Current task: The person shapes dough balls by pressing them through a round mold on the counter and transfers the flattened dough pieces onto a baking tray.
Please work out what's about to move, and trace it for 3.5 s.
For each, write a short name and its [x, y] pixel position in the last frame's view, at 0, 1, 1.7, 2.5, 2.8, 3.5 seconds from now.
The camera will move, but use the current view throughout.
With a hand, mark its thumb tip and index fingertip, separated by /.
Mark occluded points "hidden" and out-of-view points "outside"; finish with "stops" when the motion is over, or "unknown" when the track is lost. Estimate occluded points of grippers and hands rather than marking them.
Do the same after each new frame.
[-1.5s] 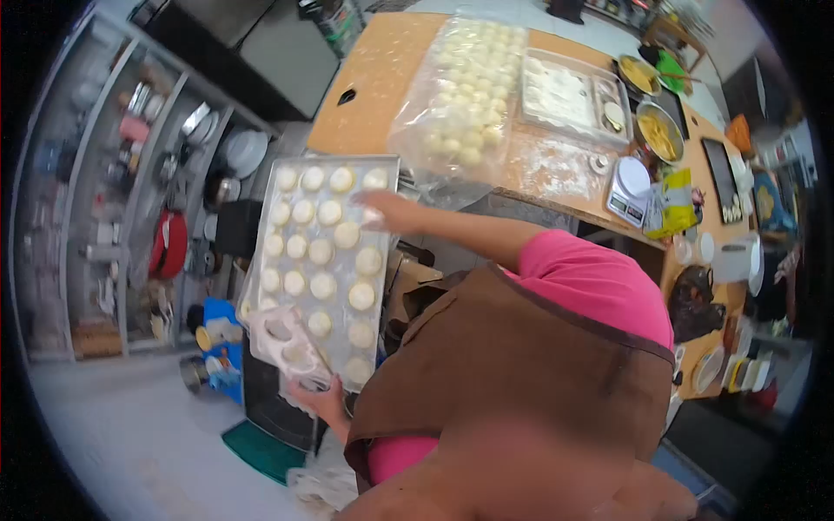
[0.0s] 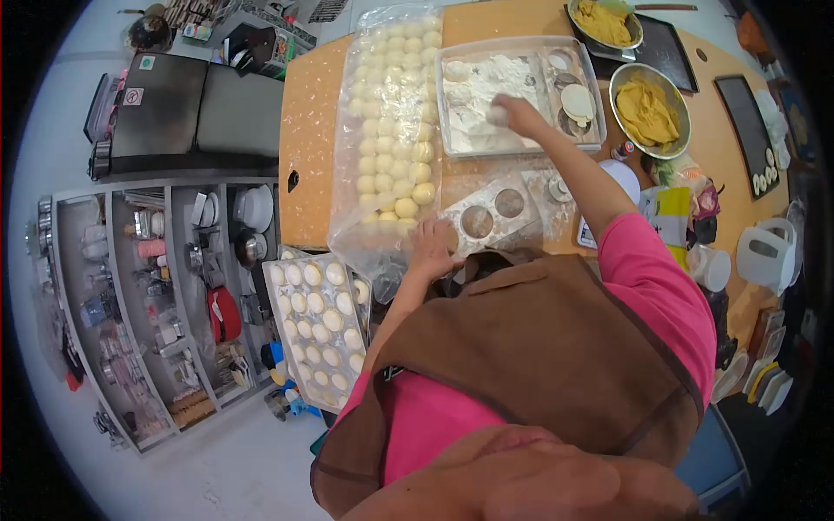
white three-hole dough mold: [478, 220] [501, 228] [513, 217] [506, 219] [501, 217] [492, 185]
floured dough ball: [496, 115] [502, 220] [512, 214] hidden hidden hidden
small round dough press: [560, 189] [560, 189] [564, 177] [510, 213] [510, 213] hidden
left hand: [461, 258]/[448, 218] [471, 242]/[478, 208] [484, 238]/[490, 193] [484, 233]/[492, 190] [483, 234]/[492, 191] [488, 216]/[492, 198]
right hand: [502, 121]/[490, 107] [507, 225]/[501, 206] [575, 183]/[567, 164] [521, 218]/[514, 207] [517, 215]/[512, 210] [508, 217]/[502, 202]

